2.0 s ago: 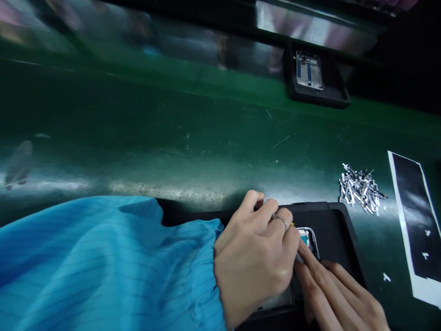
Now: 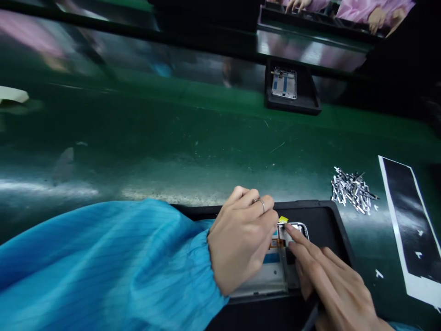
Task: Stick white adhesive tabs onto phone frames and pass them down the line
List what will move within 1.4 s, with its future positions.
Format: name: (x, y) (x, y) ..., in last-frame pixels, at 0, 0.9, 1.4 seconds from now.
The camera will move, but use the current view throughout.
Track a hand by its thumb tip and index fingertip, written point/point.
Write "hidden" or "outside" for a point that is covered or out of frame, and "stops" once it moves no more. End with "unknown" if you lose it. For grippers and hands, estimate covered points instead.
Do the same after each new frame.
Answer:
black tweezers: (311, 317) (282, 313) hidden
left hand: (276, 217)/(269, 239) (263, 220)/(256, 233) (225, 210)/(227, 210)
right hand: (326, 276)/(288, 245) (304, 270)/(273, 250) (271, 268)/(264, 252)

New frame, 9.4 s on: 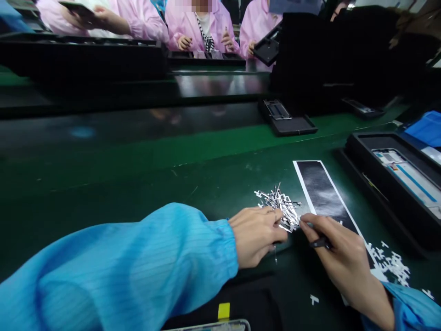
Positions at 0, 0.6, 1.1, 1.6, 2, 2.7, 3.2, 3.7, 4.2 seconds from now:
black tweezers: (318, 244) (291, 260) (289, 263) (284, 267) (296, 256) (371, 289) outside outside (427, 300)
small flex strip with white tab: hidden hidden hidden hidden (273, 252) (316, 266) (336, 265) hidden hidden
left hand: (271, 242)/(275, 243) (268, 242)/(269, 249) (261, 245)/(263, 252) (259, 247)/(266, 248) (259, 245)/(265, 249) (313, 260)/(307, 285) (337, 265)/(330, 282) (357, 296)/(345, 289) (355, 307)/(345, 300)
right hand: (307, 226)/(301, 230) (294, 248)/(288, 257) (296, 248)/(289, 260) (294, 250)/(287, 264) (294, 242)/(289, 253) (343, 276)/(343, 284) outside/(390, 314) (396, 284)/(391, 281) (380, 279)/(379, 277)

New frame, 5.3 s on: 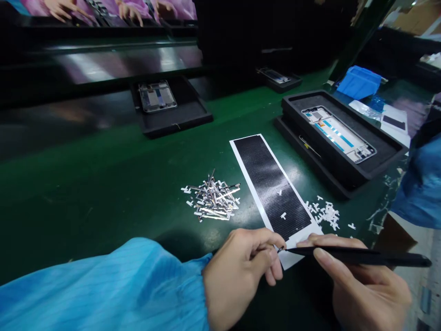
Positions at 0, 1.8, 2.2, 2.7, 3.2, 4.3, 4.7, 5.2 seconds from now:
black tweezers: (355, 256) (383, 282) (315, 279) (307, 247) hidden (319, 217) (331, 238) (350, 274)
left hand: (273, 249)/(288, 253) (277, 250)/(285, 265) (284, 261)/(281, 257) (281, 264)/(279, 259) (263, 265)/(276, 259) (279, 272)/(282, 271) (227, 267)/(248, 266) outside/(235, 325)
right hand: (314, 251)/(311, 252) (341, 261)/(331, 249) (340, 274)/(308, 248) (329, 235)/(296, 215) (315, 215)/(282, 203) (343, 216)/(311, 199) outside/(245, 298) (373, 275)/(339, 245)

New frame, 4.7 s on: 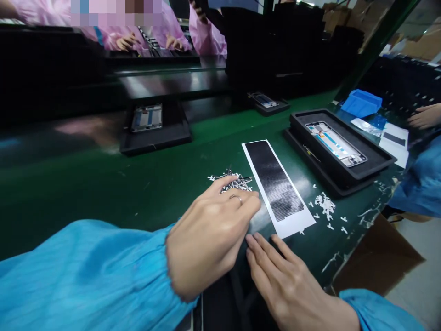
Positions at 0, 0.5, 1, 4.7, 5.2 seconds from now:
black tweezers: (324, 226) (337, 253) (327, 279) hidden hidden
small flex strip with white tab: hidden hidden (250, 251) (175, 281) (175, 283)
left hand: (248, 209)/(259, 218) (224, 243)/(249, 249) (250, 259)/(251, 264) (164, 282)/(163, 306) (173, 274)/(160, 303)
right hand: (278, 281)/(252, 258) (358, 258)/(329, 227) (304, 264)/(293, 247) unknown

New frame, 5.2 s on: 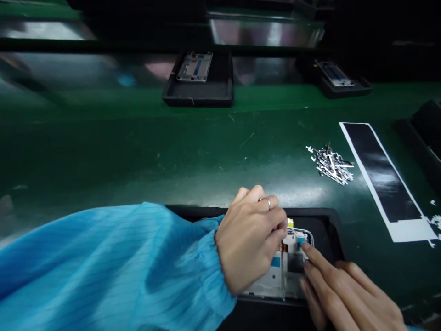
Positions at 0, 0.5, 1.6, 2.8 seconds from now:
left hand: (283, 222)/(279, 240) (284, 221)/(283, 239) (286, 223)/(281, 242) (274, 223)/(272, 240)
right hand: (305, 278)/(300, 274) (313, 280)/(291, 263) (318, 286)/(291, 260) (335, 286)/(291, 264)

